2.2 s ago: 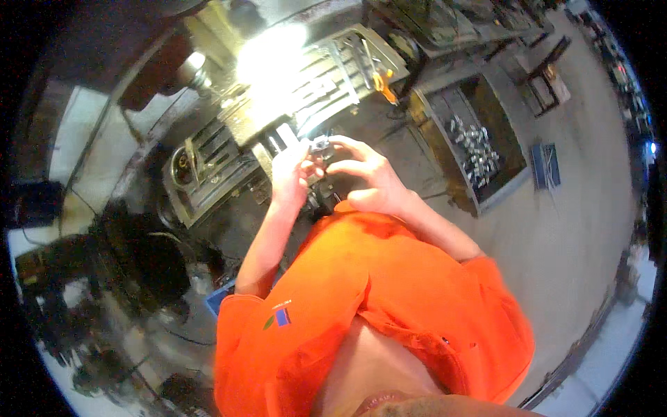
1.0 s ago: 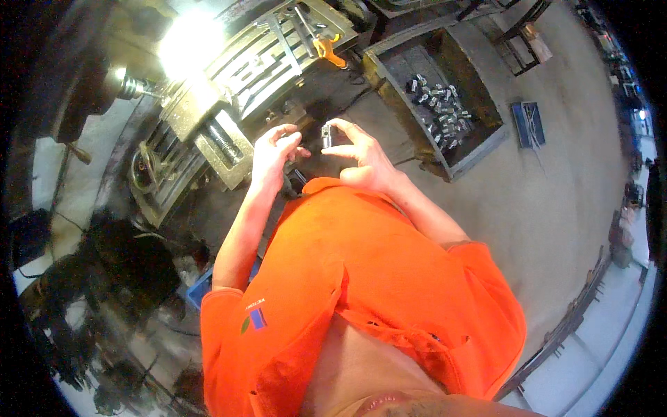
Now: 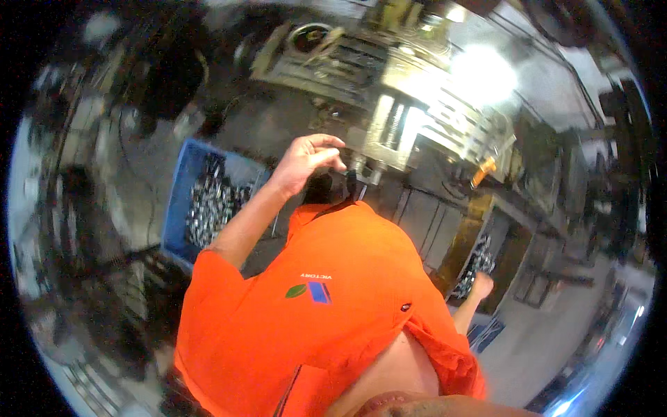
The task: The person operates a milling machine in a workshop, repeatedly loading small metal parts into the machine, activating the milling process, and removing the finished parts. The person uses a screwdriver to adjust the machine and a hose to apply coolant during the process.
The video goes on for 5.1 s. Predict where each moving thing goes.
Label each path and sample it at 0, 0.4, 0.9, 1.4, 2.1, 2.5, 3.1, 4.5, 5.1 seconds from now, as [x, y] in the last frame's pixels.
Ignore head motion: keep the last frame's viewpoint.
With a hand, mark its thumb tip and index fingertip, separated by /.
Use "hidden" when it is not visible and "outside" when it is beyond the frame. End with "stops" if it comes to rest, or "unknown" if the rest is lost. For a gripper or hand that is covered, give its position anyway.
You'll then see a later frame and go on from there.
small shiny metal part: hidden hidden hidden hidden [290, 125] [299, 136] [302, 146] [364, 138] [358, 87]
orange-handled tool with thin metal shaft: [486, 168] [486, 168] [486, 168] [486, 168] [487, 162] [505, 171] [468, 120] [494, 191] [486, 167]
left hand: [336, 152]/[342, 147] [222, 184]/[222, 178] [222, 173]/[222, 164] [204, 165]/[203, 167] [283, 111]/[287, 117] [291, 123]/[297, 129] [294, 134]/[299, 138] [359, 124]/[363, 131] [347, 82]/[355, 81]
right hand: [479, 275]/[477, 277] [485, 220]/[490, 211] [463, 221]/[468, 209] [452, 226]/[456, 216] [471, 169]/[476, 172] [491, 192]/[486, 180] [468, 114]/[457, 100] [476, 210]/[477, 194] [477, 179]/[496, 167]

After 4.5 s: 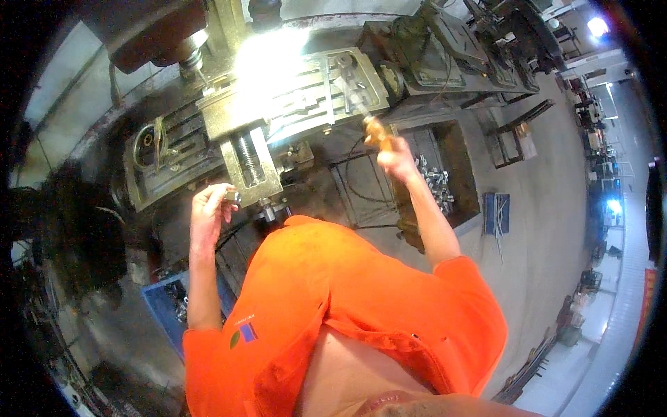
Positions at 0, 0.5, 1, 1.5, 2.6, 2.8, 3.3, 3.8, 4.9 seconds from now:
small shiny metal part: [232, 197] [199, 162] [197, 106] [211, 92] [217, 91] [220, 90] [220, 90] [224, 84] [224, 84]
orange-handled tool with thin metal shaft: [377, 131] [364, 110] stops
small coolant brush: [158, 141] [158, 141] [158, 141] [158, 141] [158, 141] [158, 141] [158, 141] [158, 136] [198, 102]
left hand: [223, 187]/[232, 188] [191, 163]/[197, 155] [188, 109]/[193, 107] [203, 92]/[209, 93] [209, 93]/[211, 93] [212, 92]/[213, 92] [214, 92]/[215, 96] [162, 155]/[150, 151] [187, 119]/[185, 114]
right hand: [381, 156]/[371, 142] [370, 123]/[378, 100] [394, 179]/[395, 165] [385, 206]/[385, 197] [374, 223]/[373, 215] [373, 222]/[371, 215] [373, 229]/[370, 221] [367, 217]/[364, 209] [371, 222]/[367, 215]

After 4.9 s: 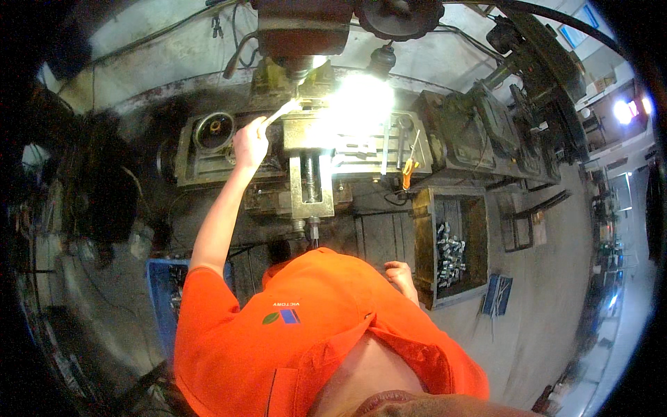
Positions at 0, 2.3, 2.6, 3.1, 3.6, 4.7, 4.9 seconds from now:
small coolant brush: [279, 113] [230, 130] stops
long black machine feed lever: [578, 25] [578, 25] [497, 108] [484, 139] [482, 147] [462, 142] [464, 144]
left hand: [264, 123]/[264, 118] [284, 127]/[286, 111] [281, 126]/[284, 111] [277, 125]/[283, 110] [274, 126]/[280, 111] [265, 127]/[269, 114] [248, 170]/[255, 156]

